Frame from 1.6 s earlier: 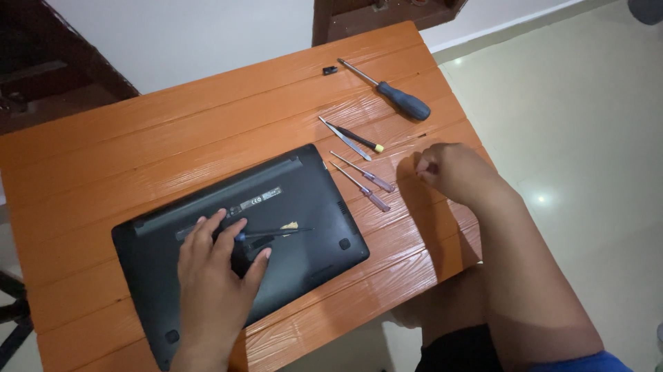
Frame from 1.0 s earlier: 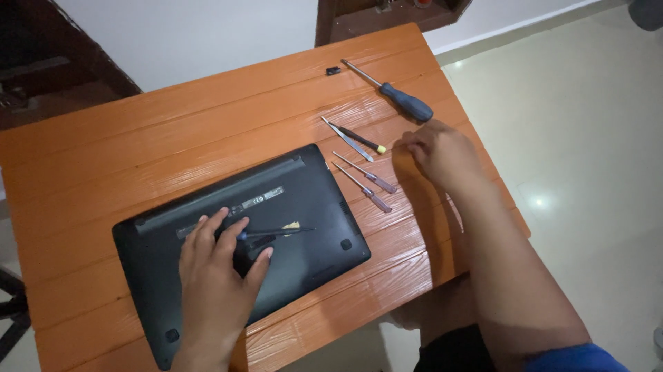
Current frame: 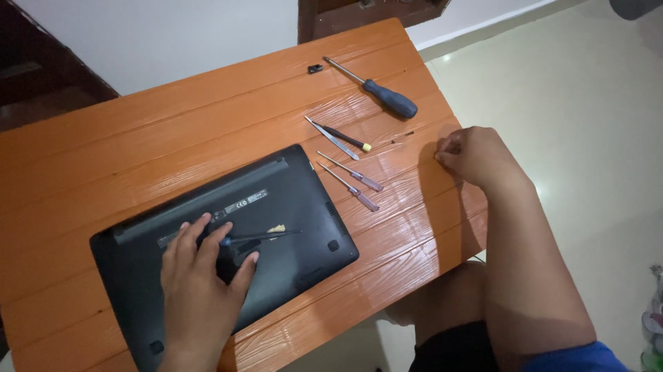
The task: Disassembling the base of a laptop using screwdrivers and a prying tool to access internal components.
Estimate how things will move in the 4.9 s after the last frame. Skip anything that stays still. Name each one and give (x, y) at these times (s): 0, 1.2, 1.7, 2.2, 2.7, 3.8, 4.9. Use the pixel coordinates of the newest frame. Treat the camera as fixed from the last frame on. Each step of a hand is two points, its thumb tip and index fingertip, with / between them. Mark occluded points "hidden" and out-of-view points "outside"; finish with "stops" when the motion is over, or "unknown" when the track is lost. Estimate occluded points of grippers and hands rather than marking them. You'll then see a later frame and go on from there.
black laptop: (225, 253) (225, 253) (225, 253) (219, 248) (179, 238) (167, 241) (168, 246)
black precision screwdriver with blue cap: (257, 237) (257, 237) (257, 237) (311, 207) (369, 175) (322, 207) (298, 231)
left hand: (253, 259)/(229, 227) (253, 258)/(228, 228) (249, 268)/(227, 230) (276, 302)/(219, 218) (238, 301)/(177, 213) (288, 247)/(254, 203) (317, 227)/(308, 234)
right hand: (446, 156)/(443, 164) (463, 121)/(449, 126) (348, 170)/(349, 160) (307, 208)/(304, 204) (369, 191)/(370, 188) (321, 224)/(327, 196) (314, 225)/(301, 216)

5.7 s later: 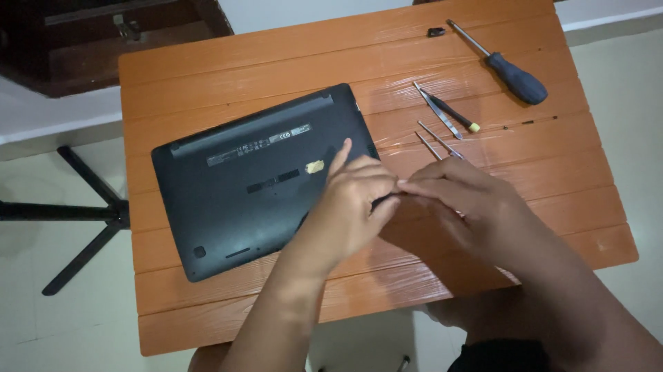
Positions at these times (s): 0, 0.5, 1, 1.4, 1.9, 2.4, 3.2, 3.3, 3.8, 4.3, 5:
black precision screwdriver with blue cap: (387, 197) (395, 194) (392, 196) (398, 184) (399, 185) (401, 196) (404, 210) (409, 205) (413, 182) (419, 174) (460, 155)
left hand: (398, 201)/(401, 201) (401, 205)/(400, 203) (412, 202)/(403, 200) (401, 193)/(401, 190) (401, 192)/(407, 185) (414, 207)/(406, 196) (415, 216)/(412, 205) (413, 225)/(413, 195) (367, 210)/(345, 154) stops
right hand: (420, 201)/(401, 186) (411, 199)/(406, 187) (406, 195)/(415, 189) (406, 197)/(393, 175) (396, 193)/(393, 192) (395, 203)/(411, 205) (402, 215)/(414, 211) (402, 213)/(414, 213) (398, 190)/(398, 176) (395, 179)/(414, 151) (455, 154)/(459, 155)

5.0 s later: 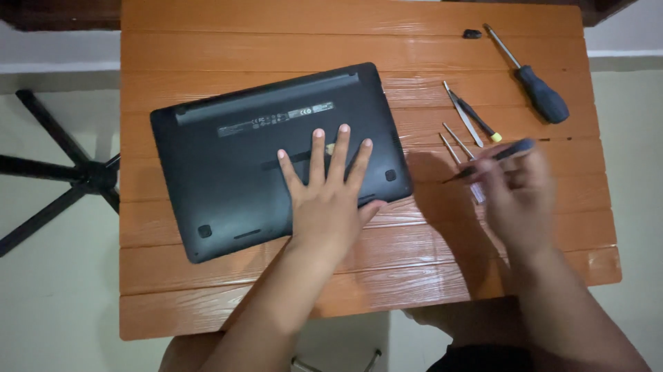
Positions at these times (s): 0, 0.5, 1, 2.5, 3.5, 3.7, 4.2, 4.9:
black laptop: (282, 161) (282, 161) (282, 161) (306, 155) (322, 154) (320, 155) (307, 167) (325, 165)
black precision screwdriver with blue cap: (490, 161) (518, 146) (525, 149) (339, 287) (352, 283) (352, 284) (528, 146) (522, 156)
left hand: (382, 208)/(372, 145) (374, 215)/(397, 182) (330, 231)/(304, 172) (303, 218)/(323, 184) (323, 228)/(342, 184) (316, 222)/(342, 187) (322, 233)/(330, 205) (412, 219)/(425, 160)
right hand: (482, 160)/(487, 162) (519, 136)/(525, 145) (522, 140)/(514, 145) (363, 273)/(333, 246) (364, 279)/(347, 252) (371, 274)/(354, 255) (526, 149)/(510, 144) (523, 154)/(513, 152)

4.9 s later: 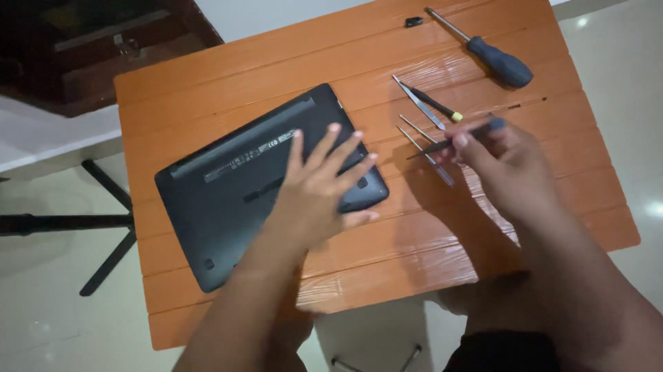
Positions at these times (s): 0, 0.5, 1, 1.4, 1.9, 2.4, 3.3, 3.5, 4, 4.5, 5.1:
black laptop: (271, 186) (259, 189) (254, 194) stops
black precision screwdriver with blue cap: (458, 139) (437, 179) (418, 184) (414, 194) (394, 203) (384, 193) (399, 183) (396, 183) (402, 184) (383, 192) (385, 188)
left hand: (372, 217)/(370, 162) (375, 208)/(379, 166) (378, 209)/(380, 164) (378, 209)/(379, 164) (380, 201)/(381, 196) (379, 199)/(380, 192) (348, 177)/(367, 145) (332, 170)/(360, 140) (341, 178)/(366, 163) (377, 201)/(378, 194) (382, 196)/(380, 192)
right hand: (458, 137)/(450, 137) (427, 182)/(429, 183) (404, 188)/(409, 182) (402, 199)/(404, 189) (385, 205)/(377, 192) (376, 196)/(371, 181) (384, 180)/(394, 177) (383, 185)/(382, 178) (391, 185)/(396, 177) (381, 199)/(381, 178) (385, 191)/(385, 182)

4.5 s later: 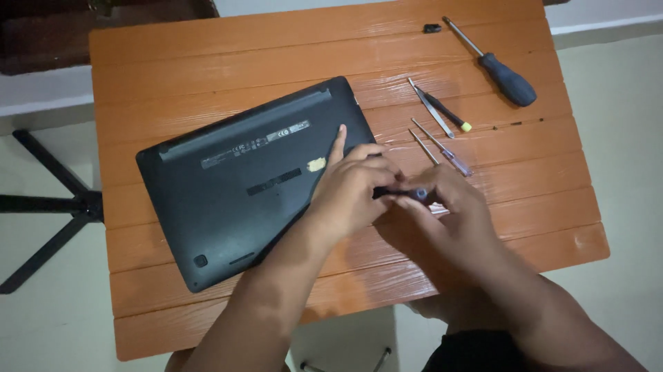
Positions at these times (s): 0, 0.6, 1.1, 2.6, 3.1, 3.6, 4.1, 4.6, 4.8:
black precision screwdriver with blue cap: (402, 192) (406, 188) (410, 188) (440, 176) (461, 170) (464, 220) (457, 221) (467, 232) (456, 240)
left hand: (391, 200)/(394, 194) (400, 196)/(399, 191) (398, 198)/(398, 193) (376, 172)/(398, 156) (382, 168)/(391, 158) (413, 258)/(407, 260) (395, 251)/(391, 248) (402, 257)/(399, 255) (395, 253)/(391, 246)
right hand: (403, 199)/(406, 177) (409, 190)/(409, 181) (411, 194)/(417, 171) (441, 171)/(447, 171) (477, 167)/(469, 157) (488, 208)/(478, 203) (480, 208)/(466, 207) (490, 223)/(480, 218) (482, 241)/(472, 231)

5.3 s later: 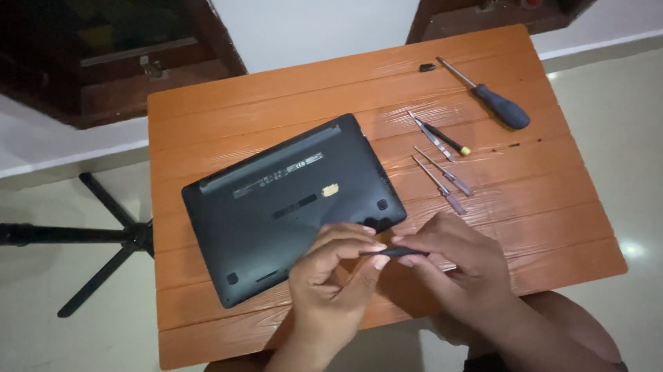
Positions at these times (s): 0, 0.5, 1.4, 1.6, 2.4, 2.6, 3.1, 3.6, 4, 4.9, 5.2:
black precision screwdriver with blue cap: (408, 252) (412, 254) (455, 176) (460, 175) (476, 169) (465, 171) stops
black precision screwdriver with yellow cap: (443, 137) (443, 137) (443, 137) (443, 137) (443, 137) (441, 137) (424, 171) (375, 222) (399, 220) (421, 200) (418, 198)
left hand: (381, 254)/(378, 252) (380, 254)/(376, 255) (377, 248)/(398, 217) (372, 247)/(388, 221) (375, 245)/(395, 217) (374, 247)/(398, 218) (392, 229)/(385, 197) (376, 227)/(373, 213) (390, 232)/(391, 219) (384, 220)/(362, 178) (384, 221)/(362, 177)
right hand: (404, 257)/(396, 241) (396, 260)/(389, 255) (461, 184)/(459, 192) (472, 185)/(467, 189) (484, 180)/(478, 176) (469, 166)/(474, 155) (444, 177)/(443, 177) (417, 228)/(411, 224) (432, 234)/(433, 225) (438, 197)/(439, 200) (438, 190)/(440, 200)

